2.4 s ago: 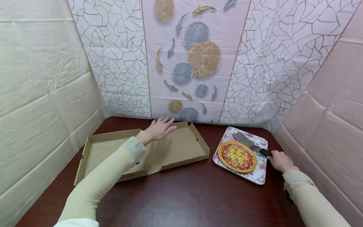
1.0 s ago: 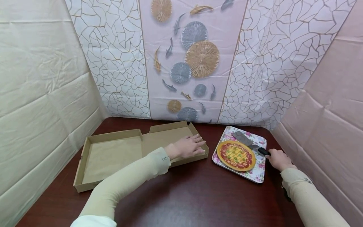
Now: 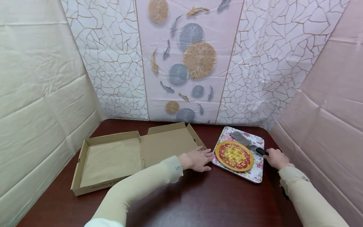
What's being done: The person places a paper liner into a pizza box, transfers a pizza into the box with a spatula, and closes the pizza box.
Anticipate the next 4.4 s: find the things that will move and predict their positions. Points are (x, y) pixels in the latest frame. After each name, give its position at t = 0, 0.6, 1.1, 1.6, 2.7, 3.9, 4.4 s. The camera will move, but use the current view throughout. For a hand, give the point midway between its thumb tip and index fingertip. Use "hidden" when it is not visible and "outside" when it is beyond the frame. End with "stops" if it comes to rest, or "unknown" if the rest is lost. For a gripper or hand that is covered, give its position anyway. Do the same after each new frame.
metal spatula with black handle: (258, 150) (258, 150) (258, 150) (257, 149) (263, 144) (268, 142) (276, 144)
right hand: (267, 156) (267, 156) (267, 154) (265, 155) (273, 149) (279, 146) (286, 147)

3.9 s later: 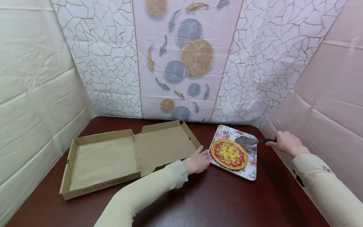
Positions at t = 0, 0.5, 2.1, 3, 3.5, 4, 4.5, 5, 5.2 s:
metal spatula with black handle: (263, 141) (271, 143) (281, 151) (281, 163) (282, 175) (280, 179) (279, 180) (276, 176) (272, 176)
right hand: (274, 144) (280, 145) (291, 151) (297, 166) (296, 176) (294, 184) (293, 184) (290, 181) (285, 179)

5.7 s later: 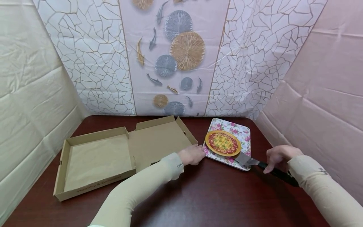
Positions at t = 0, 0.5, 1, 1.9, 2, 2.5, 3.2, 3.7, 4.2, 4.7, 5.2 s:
metal spatula with black handle: (260, 164) (255, 163) (252, 161) (249, 159) (249, 159) (247, 158) (246, 158) (244, 157) stops
right hand: (271, 168) (265, 168) (262, 163) (258, 164) (258, 164) (256, 164) (255, 164) (253, 162) (250, 160) stops

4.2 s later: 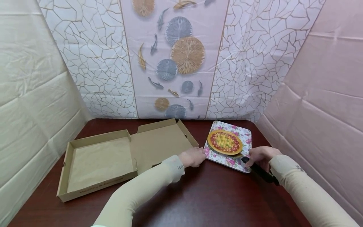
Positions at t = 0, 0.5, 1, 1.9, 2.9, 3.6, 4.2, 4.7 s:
pizza: (225, 143) (225, 142) (225, 142) (226, 137) (226, 134) (225, 133) (223, 132) (222, 129)
metal spatula with black handle: (243, 159) (243, 159) (242, 158) (239, 153) (240, 148) (239, 148) (239, 146) (238, 144)
right hand: (251, 162) (251, 163) (250, 162) (245, 157) (247, 154) (246, 154) (245, 153) (245, 150)

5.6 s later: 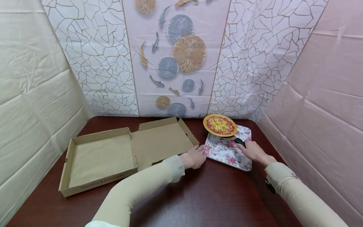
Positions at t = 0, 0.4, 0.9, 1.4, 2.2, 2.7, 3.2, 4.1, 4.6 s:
pizza: (220, 125) (218, 125) (217, 124) (216, 122) (215, 122) (215, 123) (214, 122) (213, 122) (210, 122)
metal spatula with black handle: (236, 140) (235, 139) (234, 138) (233, 137) (232, 137) (232, 137) (231, 136) (230, 136) (228, 135)
left hand: (208, 157) (208, 157) (208, 157) (208, 158) (155, 128) (96, 135) (83, 143) (83, 145) (85, 145)
right hand: (243, 146) (242, 146) (241, 145) (241, 143) (239, 143) (240, 143) (238, 142) (237, 143) (236, 142)

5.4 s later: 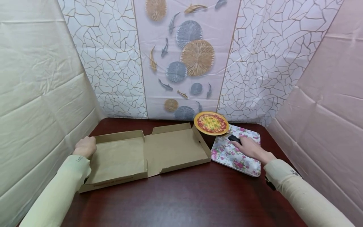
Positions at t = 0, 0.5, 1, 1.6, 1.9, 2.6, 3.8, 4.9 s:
pizza: (212, 124) (210, 124) (208, 124) (206, 126) (205, 125) (200, 125) (194, 126) (187, 125)
metal spatula with black handle: (230, 137) (229, 138) (227, 139) (225, 140) (224, 139) (220, 138) (214, 138) (207, 137)
right hand: (237, 144) (235, 145) (235, 145) (232, 146) (232, 146) (228, 144) (221, 144) (215, 144)

